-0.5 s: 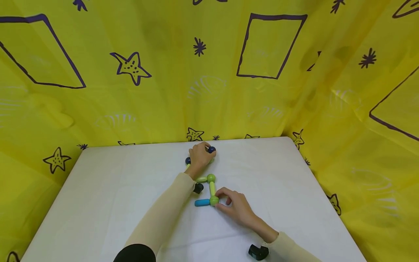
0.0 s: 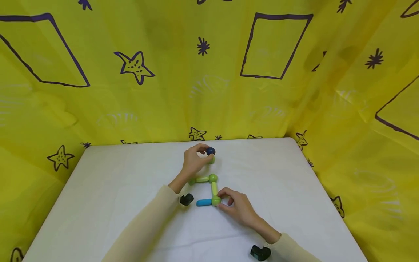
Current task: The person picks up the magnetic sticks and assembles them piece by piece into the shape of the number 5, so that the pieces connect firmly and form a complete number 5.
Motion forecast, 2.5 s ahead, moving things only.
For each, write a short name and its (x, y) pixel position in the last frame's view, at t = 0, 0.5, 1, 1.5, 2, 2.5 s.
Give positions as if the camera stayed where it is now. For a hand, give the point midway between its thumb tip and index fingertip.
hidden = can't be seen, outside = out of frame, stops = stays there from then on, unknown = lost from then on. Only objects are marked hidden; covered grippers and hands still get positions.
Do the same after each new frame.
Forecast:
dark blue magnetic ball: (211, 151) (197, 162) (186, 183) (186, 197) (187, 200) (191, 202)
left hand: (214, 152) (201, 164) (189, 185) (189, 198) (190, 201) (194, 203)

